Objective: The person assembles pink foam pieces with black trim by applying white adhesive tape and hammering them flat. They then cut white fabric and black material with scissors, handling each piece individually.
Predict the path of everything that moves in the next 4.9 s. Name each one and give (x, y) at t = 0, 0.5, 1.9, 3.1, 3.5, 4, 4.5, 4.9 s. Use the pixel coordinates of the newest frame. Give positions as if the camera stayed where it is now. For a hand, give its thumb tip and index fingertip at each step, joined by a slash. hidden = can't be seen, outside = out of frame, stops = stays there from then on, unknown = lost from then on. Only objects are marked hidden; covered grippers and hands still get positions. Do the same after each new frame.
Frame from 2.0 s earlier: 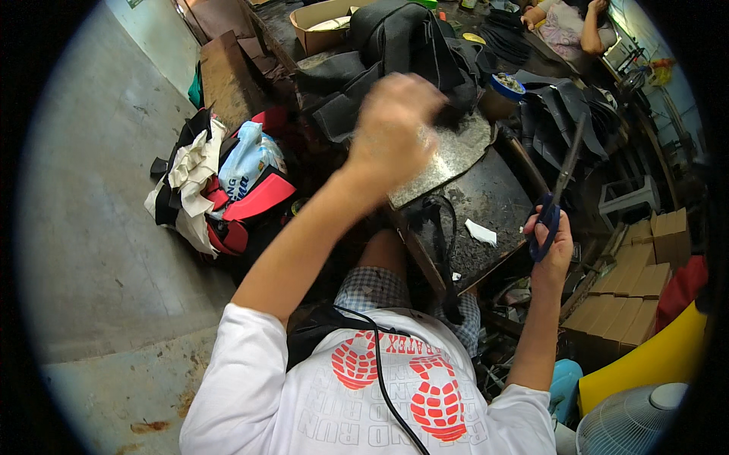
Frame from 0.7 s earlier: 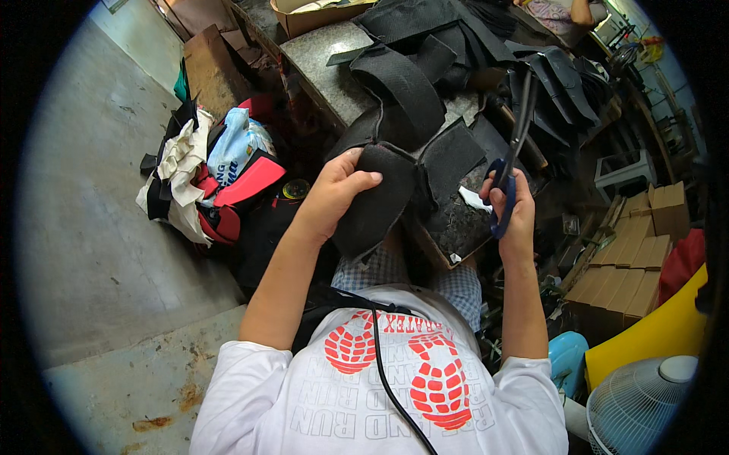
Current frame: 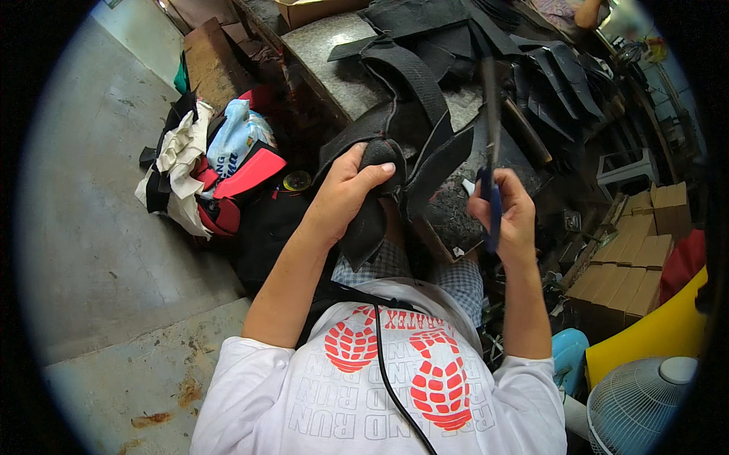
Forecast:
blue-handled scissors: (491, 162) (421, 198) (450, 164) (416, 175) (420, 174) (422, 168) (449, 135) (397, 144)
chain of stitched black strips: (408, 108) (377, 110) (392, 83) (371, 92) (374, 92) (376, 96) (360, 95) (381, 107)
left hand: (388, 166)/(392, 153) (370, 180)/(357, 160) (350, 138)/(360, 122) (340, 161)/(315, 92) (337, 140)/(341, 153) (333, 147)/(337, 155) (328, 110)/(342, 108) (335, 129)/(344, 126)
right hand: (471, 198)/(475, 190) (449, 209)/(430, 227) (483, 191)/(469, 190) (457, 204)/(439, 208) (427, 214)/(444, 177) (446, 197)/(445, 197) (429, 196)/(443, 154) (378, 189)/(400, 148)

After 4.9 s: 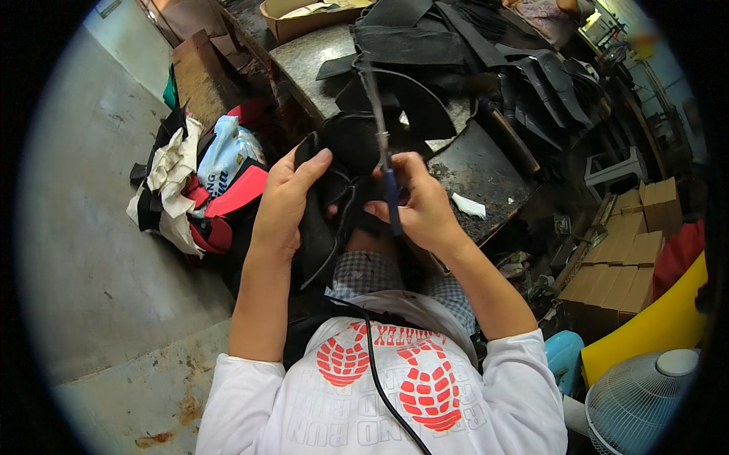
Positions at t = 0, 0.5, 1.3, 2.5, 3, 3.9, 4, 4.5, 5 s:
blue-handled scissors: (386, 162) (569, 167) (471, 220) (474, 212) (483, 257) (575, 202) (566, 199) (498, 158) (378, 195)
chain of stitched black strips: (370, 125) (395, 105) (392, 87) (378, 94) (378, 94) (378, 94) (378, 94) (378, 94) (352, 89)
black stitched strip piece: hidden hidden (397, 186) (419, 210) (351, 247) (476, 157) (474, 149) stops
left hand: (326, 149)/(334, 146) (308, 158)/(305, 146) (414, 138)/(392, 113) (418, 180)/(414, 160) (387, 232)/(394, 229) (481, 134)/(466, 91) (483, 152)/(474, 102) (375, 152)/(360, 117) (282, 138)/(275, 122)
right hand: (369, 206)/(389, 165) (529, 193)/(540, 169) (488, 264)/(457, 252) (489, 237)/(462, 247) (520, 294)/(475, 284) (579, 229)/(546, 216) (570, 224)/(541, 212) (497, 181)/(484, 185) (411, 215)/(389, 230)

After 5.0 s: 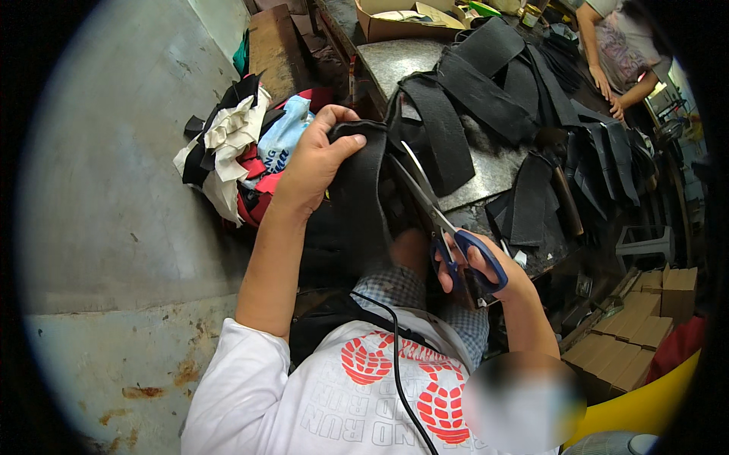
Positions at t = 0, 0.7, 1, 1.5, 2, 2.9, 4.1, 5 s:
blue-handled scissors: (442, 222) (464, 203) (458, 207) (469, 194) (442, 176) (444, 193) (586, 175) (549, 168)
chain of stitched black strips: (444, 114) (475, 108) (473, 111) (466, 106) (458, 108) (471, 119) (489, 116) (467, 116)
black stitched strip piece: (361, 193) (410, 188) (413, 195) (401, 177) (360, 186) (390, 205) (504, 253) (525, 242)
black stitched strip piece: hidden hidden hidden hidden hidden hidden (446, 153) (446, 172)
left hand: (364, 140)/(359, 121) (429, 147)/(428, 136) (416, 144)/(423, 133) (384, 122)/(380, 117) (363, 125)/(363, 106) (377, 152)/(376, 137) (559, 207)/(538, 168) (420, 129)/(410, 115)
right hand: (471, 250)/(441, 256) (468, 236)/(465, 232) (454, 241)/(462, 230) (479, 226)/(466, 224) (463, 187)/(440, 208) (454, 213)/(444, 225) (558, 190)/(570, 186) (530, 186)/(551, 179)

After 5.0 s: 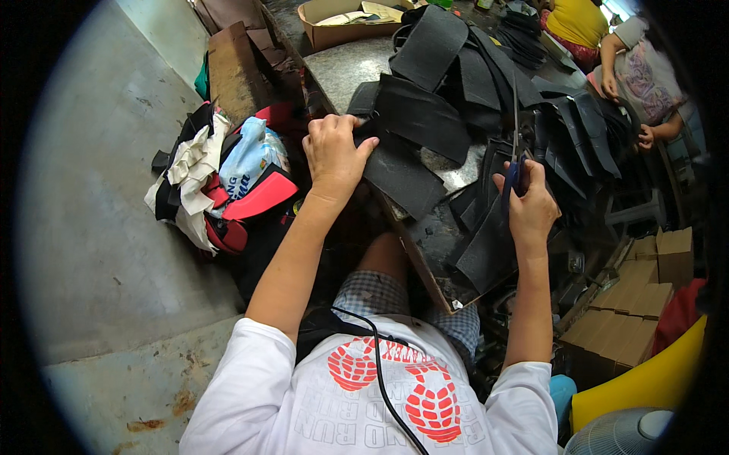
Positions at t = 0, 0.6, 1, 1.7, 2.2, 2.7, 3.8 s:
blue-handled scissors: (515, 154) (432, 196) (438, 195) (437, 192) (436, 172) (471, 157) (551, 181)
chain of stitched black strips: (416, 114) (409, 100) (409, 96) (420, 96) (416, 81) stops
black stitched strip piece: (492, 239) (454, 271) (454, 271) (454, 271) (454, 271) (454, 271) hidden
black stitched strip piece: (401, 176) (370, 186) (361, 193) (385, 191) (371, 183) (384, 229) (485, 231)
left hand: (372, 134)/(359, 122) (356, 126)/(354, 106) (347, 126)/(339, 85) (391, 145)/(400, 126) (364, 127)/(353, 109) (399, 166)/(383, 147) (494, 184)/(502, 166)
right hand: (496, 175)/(519, 165) (465, 216)/(440, 235) (476, 214)/(441, 235) (443, 221)/(447, 218) (454, 174)/(447, 209) (435, 207)/(453, 176) (530, 185)/(529, 188)

